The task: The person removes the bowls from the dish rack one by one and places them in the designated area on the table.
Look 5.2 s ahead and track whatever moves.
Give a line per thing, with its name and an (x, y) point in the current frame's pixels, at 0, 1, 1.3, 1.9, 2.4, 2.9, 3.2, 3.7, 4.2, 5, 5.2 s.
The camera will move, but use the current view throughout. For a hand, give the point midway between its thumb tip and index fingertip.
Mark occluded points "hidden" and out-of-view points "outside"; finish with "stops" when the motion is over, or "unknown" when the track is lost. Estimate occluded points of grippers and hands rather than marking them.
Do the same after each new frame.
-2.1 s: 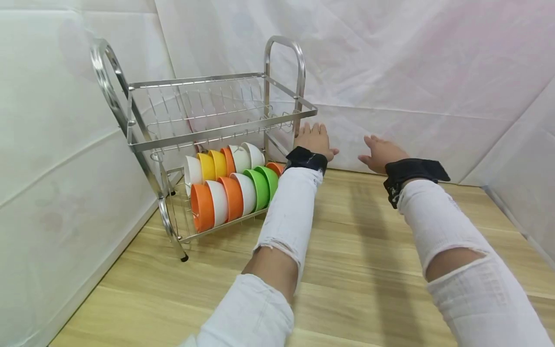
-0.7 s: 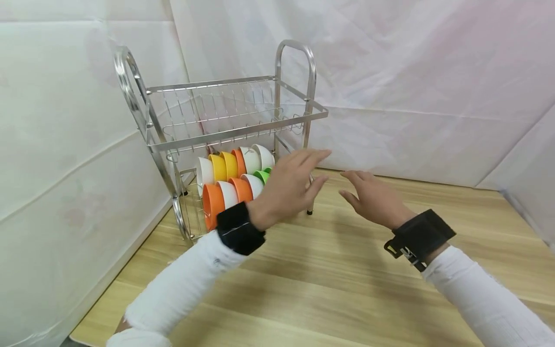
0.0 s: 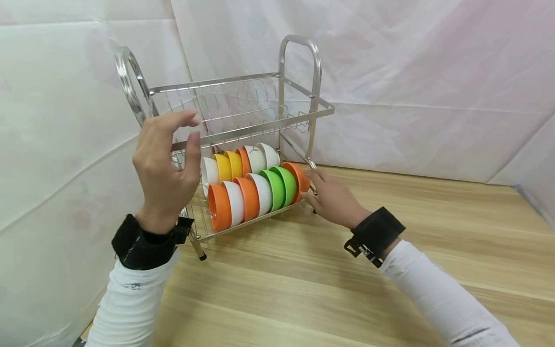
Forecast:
orange bowl: (297, 179) (292, 174) (289, 176) (283, 178) (281, 175) (314, 156) (351, 146) (355, 158) (343, 176) (338, 184) (338, 183)
left hand: (191, 122) (193, 139) stops
right hand: (303, 184) (301, 177) (295, 180) (289, 180) (289, 178) (330, 160) (368, 149) (368, 170) (358, 187) (354, 192) (353, 192)

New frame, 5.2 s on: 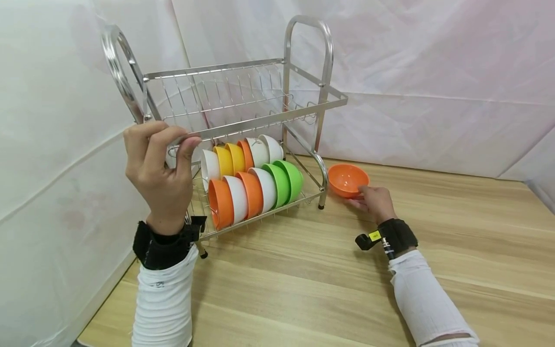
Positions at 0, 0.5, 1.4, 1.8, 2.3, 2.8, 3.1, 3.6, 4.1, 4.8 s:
green bowl: (292, 179) (292, 179) (292, 179) (292, 179) (290, 177) (289, 176) (289, 174) (292, 168) (303, 160) (338, 154)
right hand: (361, 188) (370, 177) (318, 161) (296, 174) (292, 178) (291, 178) (292, 176) (296, 172) (314, 159) (365, 148)

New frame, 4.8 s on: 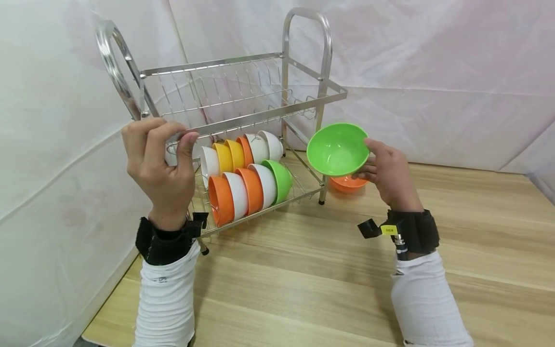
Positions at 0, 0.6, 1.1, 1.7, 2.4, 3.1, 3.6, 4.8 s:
green bowl: (338, 149) (359, 145) (361, 158) (354, 165) (351, 168) (350, 171) (345, 171) (345, 171)
right hand: (365, 143) (374, 151) (377, 165) (372, 171) (372, 171) (369, 168) (341, 154) (277, 176)

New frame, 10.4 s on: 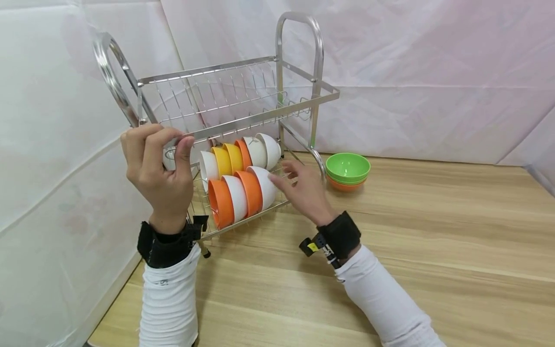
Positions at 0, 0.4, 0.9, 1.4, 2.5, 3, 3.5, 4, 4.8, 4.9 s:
white bowl: (265, 186) (265, 183) (265, 183) (271, 177) (345, 143) (352, 150) (355, 152) (350, 159) (351, 164) (353, 163)
right hand: (276, 170) (262, 186) (262, 190) (275, 177) (360, 154) (365, 159) (365, 161) (365, 163) (368, 163) (370, 159)

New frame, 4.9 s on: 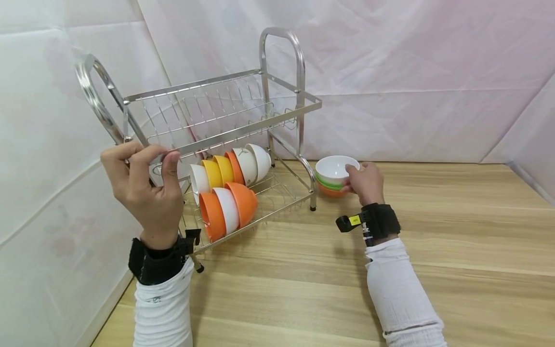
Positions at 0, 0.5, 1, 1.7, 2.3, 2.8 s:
orange bowl: (244, 202) (244, 202) (244, 202) (240, 199) (249, 187) (285, 162)
right hand: (357, 163) (309, 159) (246, 191) (237, 197) (251, 182) (303, 152)

